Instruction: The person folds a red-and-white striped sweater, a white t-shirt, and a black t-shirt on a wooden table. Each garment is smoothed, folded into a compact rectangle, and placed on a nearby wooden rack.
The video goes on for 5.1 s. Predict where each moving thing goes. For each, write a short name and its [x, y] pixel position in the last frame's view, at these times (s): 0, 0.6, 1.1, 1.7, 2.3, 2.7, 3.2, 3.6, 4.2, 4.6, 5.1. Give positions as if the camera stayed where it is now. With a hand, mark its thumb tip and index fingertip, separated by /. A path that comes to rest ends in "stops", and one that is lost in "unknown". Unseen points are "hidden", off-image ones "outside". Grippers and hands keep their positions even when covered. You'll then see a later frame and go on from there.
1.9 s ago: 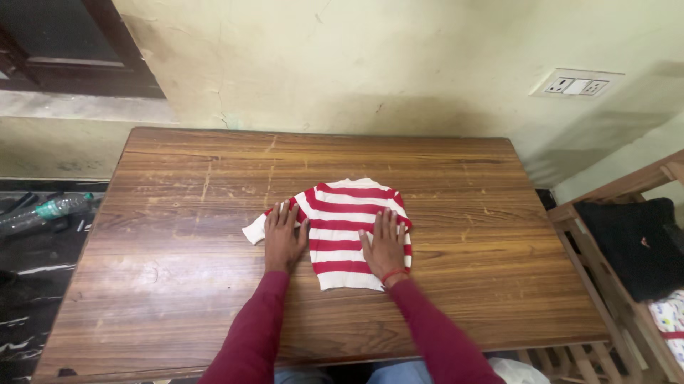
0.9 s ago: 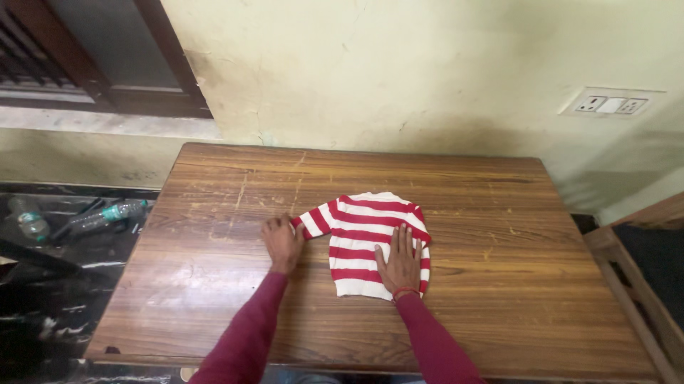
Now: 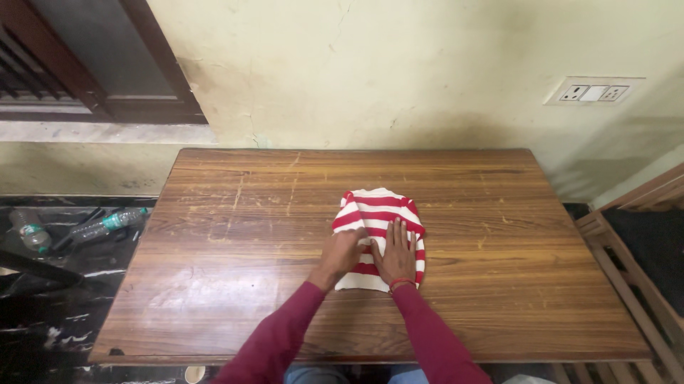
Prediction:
left hand: [366, 245]/[366, 234] [337, 219]/[340, 203] [352, 226]/[348, 202] [347, 244]/[348, 202] [359, 234]/[356, 209] [353, 228]/[350, 203] [337, 245]/[334, 220] [334, 243]/[335, 221] [320, 249]/[320, 236] [320, 281]/[319, 265] [320, 281]/[320, 264]
right hand: [373, 240]/[393, 221] [364, 255]/[371, 234] [370, 260]/[367, 249] [363, 270]/[360, 246] [362, 270]/[365, 246] [361, 270]/[366, 246] [360, 269]/[365, 245] [364, 268]/[370, 245] [426, 278]/[432, 266] stops

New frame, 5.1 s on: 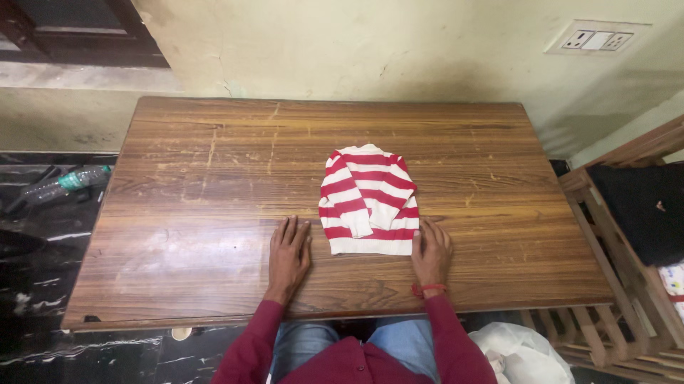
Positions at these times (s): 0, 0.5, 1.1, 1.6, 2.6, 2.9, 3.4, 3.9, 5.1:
left hand: [308, 238]/[307, 221] [308, 239]/[307, 222] [308, 237]/[307, 221] [308, 238]/[307, 221] [325, 233]/[321, 217] [357, 186]/[371, 172] [407, 164]/[418, 165] [406, 165]/[412, 168] [376, 156]/[387, 154]
right hand: [416, 232]/[421, 222] [416, 232]/[421, 221] [415, 231]/[421, 221] [415, 231]/[421, 220] [405, 238]/[416, 232] [403, 245]/[414, 238] [410, 242]/[422, 241] [405, 241]/[415, 244] [388, 255]/[387, 241]

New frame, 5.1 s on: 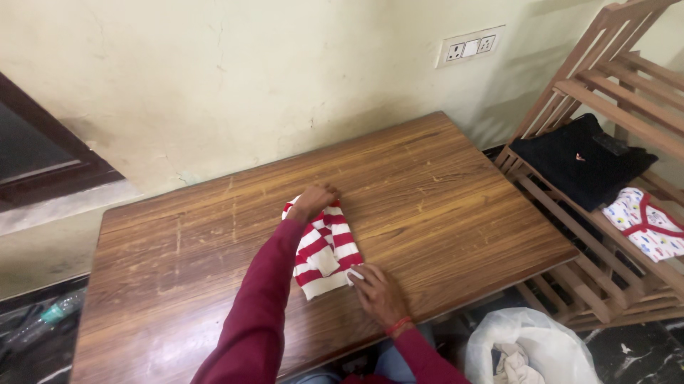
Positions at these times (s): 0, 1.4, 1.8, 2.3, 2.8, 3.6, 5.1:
left hand: [328, 200]/[337, 196] [348, 208]/[337, 187] [307, 265]/[286, 242] [285, 313]/[260, 297] [285, 310]/[261, 297] [266, 262]/[263, 258] [290, 219]/[285, 215]
right hand: [358, 289]/[352, 275] [347, 287]/[345, 265] [350, 282]/[350, 260] [361, 274]/[360, 257] [360, 274]/[360, 259] [319, 304]/[320, 292] [306, 302]/[309, 298]

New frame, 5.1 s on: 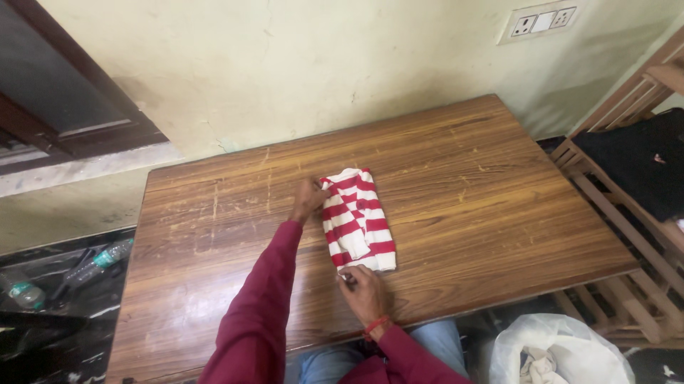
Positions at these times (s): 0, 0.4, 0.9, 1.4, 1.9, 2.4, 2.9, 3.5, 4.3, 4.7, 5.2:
left hand: [327, 193]/[322, 189] [345, 185]/[339, 184] [351, 210]/[355, 199] [349, 192]/[340, 173] [349, 188]/[339, 168] [320, 277]/[314, 255] [313, 292]/[309, 274] [314, 291]/[309, 274] [313, 292]/[309, 275] [314, 293]/[310, 275] [326, 261]/[335, 249]
right hand: [338, 277]/[341, 274] [354, 275]/[354, 266] [346, 270]/[345, 248] [346, 273]/[347, 250] [347, 273]/[347, 250] [409, 259]/[407, 247] [410, 259]/[407, 250] [408, 260]/[405, 249] [408, 260]/[406, 250] [409, 260]/[406, 251] [405, 242]/[398, 234]

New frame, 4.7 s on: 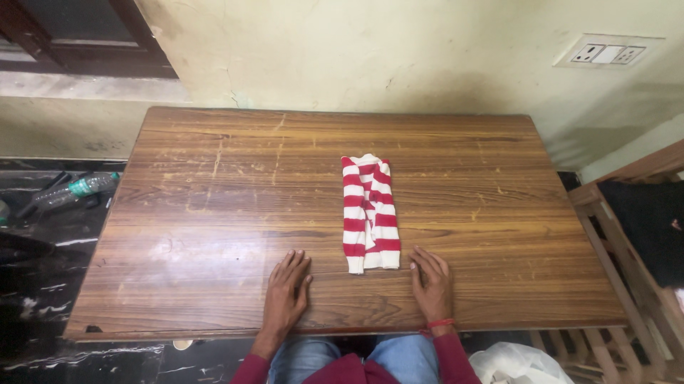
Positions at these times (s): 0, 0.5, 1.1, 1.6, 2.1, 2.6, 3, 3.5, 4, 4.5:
red-and-white striped sweater: [370, 213] [370, 213] [369, 215] [374, 242] [375, 221] [373, 224] [374, 224] [375, 220] [379, 222] [394, 225]
left hand: [308, 277]/[308, 258] [326, 247]/[339, 236] [341, 230]/[350, 225] [342, 258]/[352, 250] [350, 218]/[348, 215] [357, 214]/[348, 202] [351, 204]/[355, 209] [353, 200]/[345, 201] [352, 202]/[346, 198] [362, 216]/[362, 210]
right hand: [413, 264]/[411, 254] [411, 244]/[405, 234] [396, 239]/[390, 234] [394, 258]/[395, 245] [397, 223]/[399, 220] [392, 226]/[397, 213] [399, 215]/[393, 216] [394, 211]/[408, 211] [398, 210]/[408, 208] [362, 229]/[367, 217]

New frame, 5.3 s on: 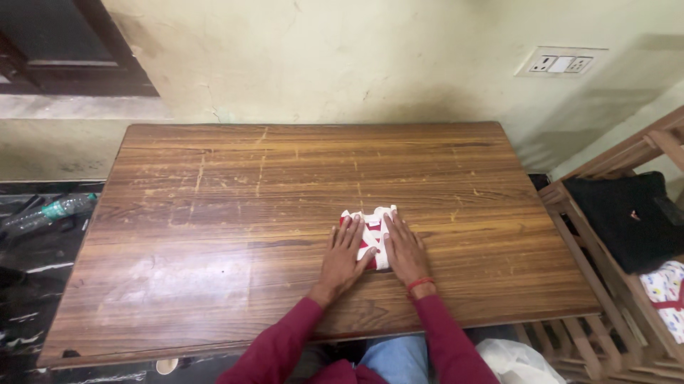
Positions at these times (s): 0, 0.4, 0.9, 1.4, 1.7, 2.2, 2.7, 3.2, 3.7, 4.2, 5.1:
red-and-white striped sweater: [371, 239] [372, 238] [375, 247] [368, 247] [364, 236] [364, 228] [364, 228] [405, 245] [570, 273] outside outside
left hand: [375, 250]/[360, 218] [368, 247]/[350, 217] [365, 247]/[356, 236] [352, 234]/[353, 229] [342, 216]/[349, 216] [335, 211]/[341, 203] [332, 212]/[338, 203] [375, 224]/[384, 218] [410, 251]/[413, 240] [404, 249]/[406, 245] [403, 247]/[405, 247]
right hand: [386, 236]/[388, 215] [387, 234]/[395, 212] [388, 242]/[392, 240] [389, 251]/[392, 226] [387, 239]/[385, 219] [386, 228]/[384, 212] [386, 227]/[384, 213] [436, 240]/[418, 232] [615, 295]/[594, 270] outside outside

